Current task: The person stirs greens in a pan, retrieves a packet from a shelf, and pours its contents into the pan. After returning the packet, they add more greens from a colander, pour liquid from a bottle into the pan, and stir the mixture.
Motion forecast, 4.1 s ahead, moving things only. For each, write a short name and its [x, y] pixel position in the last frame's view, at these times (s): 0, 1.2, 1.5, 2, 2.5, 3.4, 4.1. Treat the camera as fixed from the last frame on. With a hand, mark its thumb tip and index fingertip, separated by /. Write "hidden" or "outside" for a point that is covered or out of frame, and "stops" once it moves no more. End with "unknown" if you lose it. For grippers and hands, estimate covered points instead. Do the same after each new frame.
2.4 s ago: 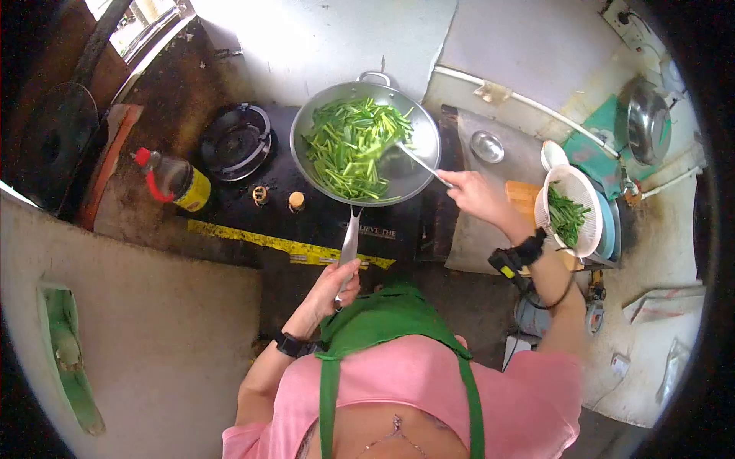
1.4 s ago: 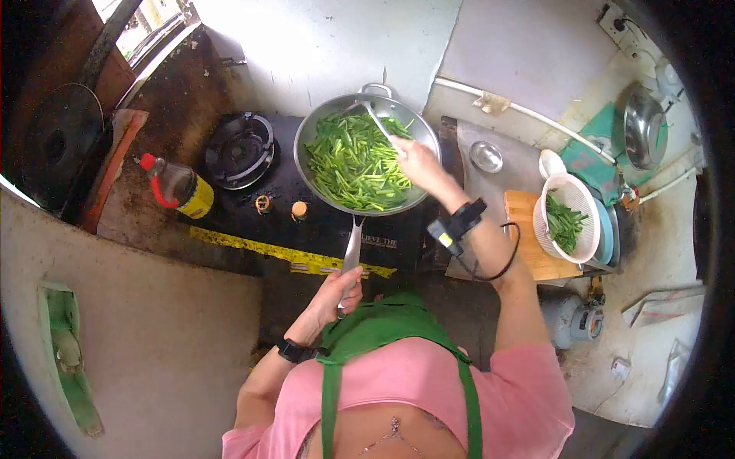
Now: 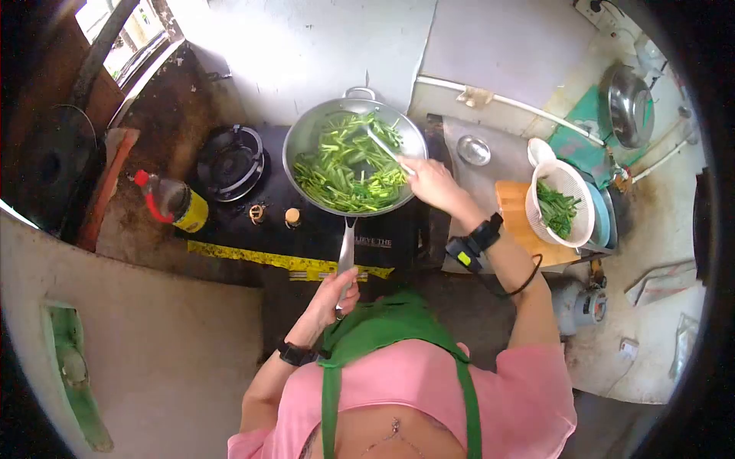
metal spatula: [384, 146] [392, 175] [380, 172] [376, 173] [367, 126] [343, 142] [365, 188]
right hand: [413, 176]/[401, 161] [430, 204]/[412, 188] [416, 203]/[401, 187] [412, 204]/[398, 184] [383, 157]/[373, 141] [364, 167]/[352, 152] [408, 208]/[390, 198]

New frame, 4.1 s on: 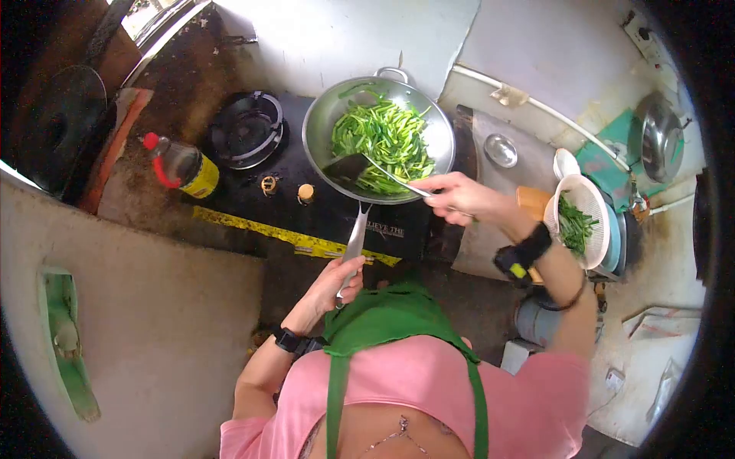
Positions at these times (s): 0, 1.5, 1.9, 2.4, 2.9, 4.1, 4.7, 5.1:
metal spatula: [388, 176] [414, 178] [418, 127] [432, 190] [395, 160] [431, 165] [449, 167] [433, 159]
right hand: [430, 203]/[413, 189] [458, 212]/[439, 191] [438, 163]/[428, 142] [475, 228]/[457, 207] [418, 191]/[408, 169] [462, 204]/[452, 184] [487, 203]/[465, 181] [459, 191]/[446, 170]

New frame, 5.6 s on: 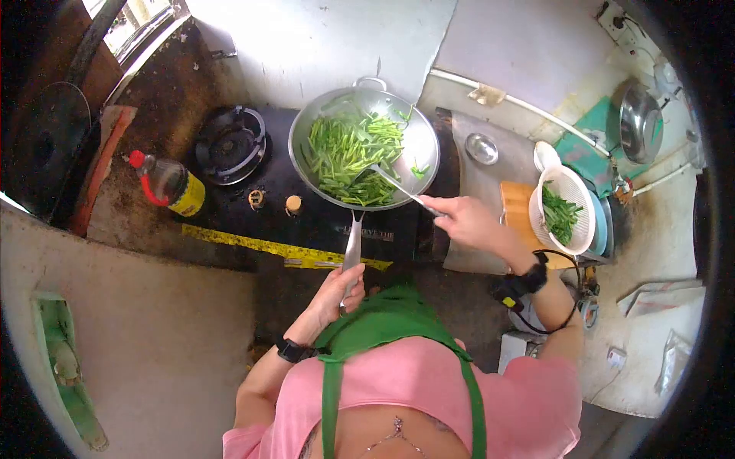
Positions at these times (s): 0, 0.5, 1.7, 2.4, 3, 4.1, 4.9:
metal spatula: [397, 185] [352, 116] [408, 189] [414, 174] [390, 161] [397, 166] [386, 175]
left hand: [362, 265]/[357, 278] [363, 266]/[358, 279] [362, 266]/[360, 279] [361, 265]/[357, 278] [353, 260]/[360, 277] [346, 258]/[355, 278] [327, 265]/[331, 279]
right hand: [440, 215]/[420, 195] [394, 147]/[377, 124] [435, 229]/[424, 204] [459, 201]/[441, 181] [433, 187]/[421, 166] [448, 200]/[430, 178] [410, 216]/[405, 189]

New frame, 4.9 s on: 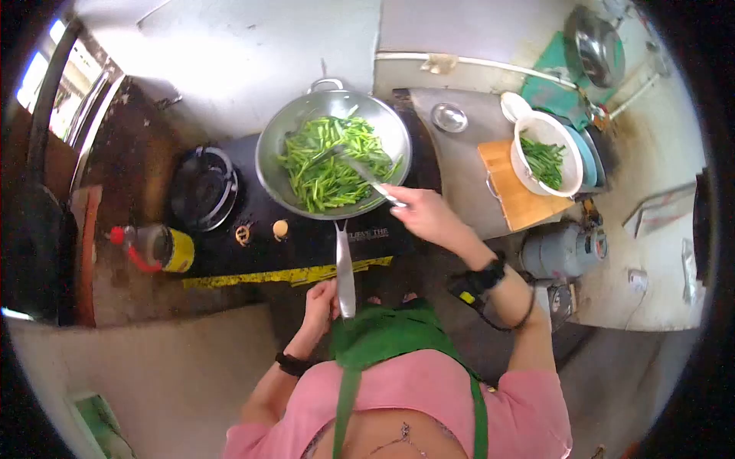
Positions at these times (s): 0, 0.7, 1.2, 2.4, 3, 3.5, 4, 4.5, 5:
white and red seasoning packet: hidden outside outside [502, 217] [512, 237] [400, 116] [365, 98] [357, 94] [367, 96]
left hand: [330, 280]/[339, 292] [440, 260]/[447, 263] [476, 286]/[482, 290] [479, 249]/[506, 224] [493, 227]/[474, 200] [403, 122]/[383, 110] [377, 105]/[355, 100] [365, 100]/[343, 96] [378, 100]/[359, 95]
right hand: [396, 211]/[383, 186] [573, 348]/[587, 353] outside [523, 247]/[515, 245] [501, 234]/[488, 202] [426, 115]/[405, 104] [393, 87]/[373, 89] [384, 80]/[364, 82] [396, 83]/[376, 84]

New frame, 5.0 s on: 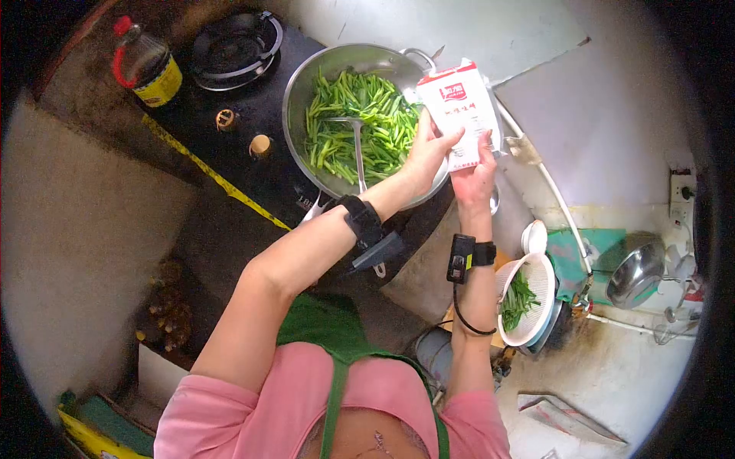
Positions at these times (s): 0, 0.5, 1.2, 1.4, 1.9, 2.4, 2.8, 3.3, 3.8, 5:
white and red seasoning packet: [459, 115] [460, 147] [476, 139] [467, 117] [437, 95] [452, 103] [532, 199] [449, 441] hidden hidden
left hand: [462, 128]/[449, 105] [462, 154]/[450, 137] [476, 146]/[464, 123] [468, 129]/[454, 105] [438, 107]/[421, 90] [453, 120]/[437, 91] [517, 234]/[527, 199] [436, 436]/[456, 428] [330, 455]/[343, 453] [308, 428]/[317, 421]
right hand: [490, 132]/[471, 113] [492, 167]/[475, 149] [500, 157]/[487, 140] [495, 137]/[479, 121] [466, 109]/[450, 95] [478, 124]/[464, 107] [520, 237]/[512, 196] [442, 456]/[449, 446] unknown

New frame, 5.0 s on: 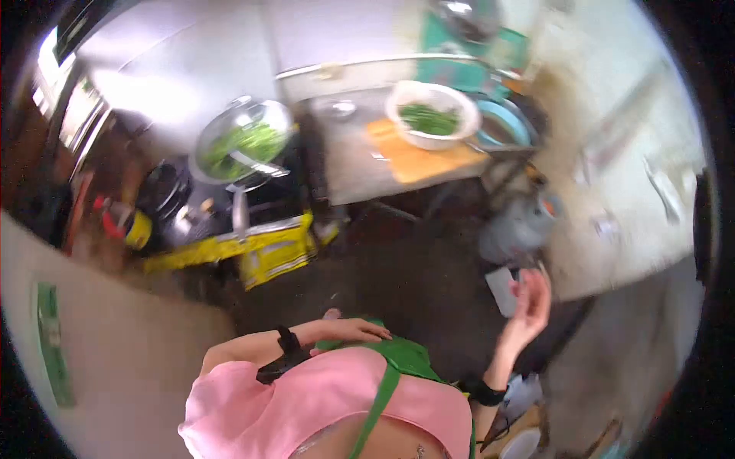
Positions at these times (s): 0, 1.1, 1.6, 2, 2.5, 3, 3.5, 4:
metal spatula: [258, 165] [242, 125] [288, 131] [276, 126] [269, 141] [250, 139] [293, 130] [235, 157]
left hand: [380, 344]/[391, 339] [232, 213]/[253, 219] [236, 213]/[249, 222] stops
right hand: [527, 291]/[537, 278] [249, 127]/[245, 125] [303, 120]/[281, 116] [292, 125]/[277, 120] [277, 136]/[263, 132] [256, 143]/[247, 135] [302, 110]/[287, 114] [233, 150]/[230, 150]

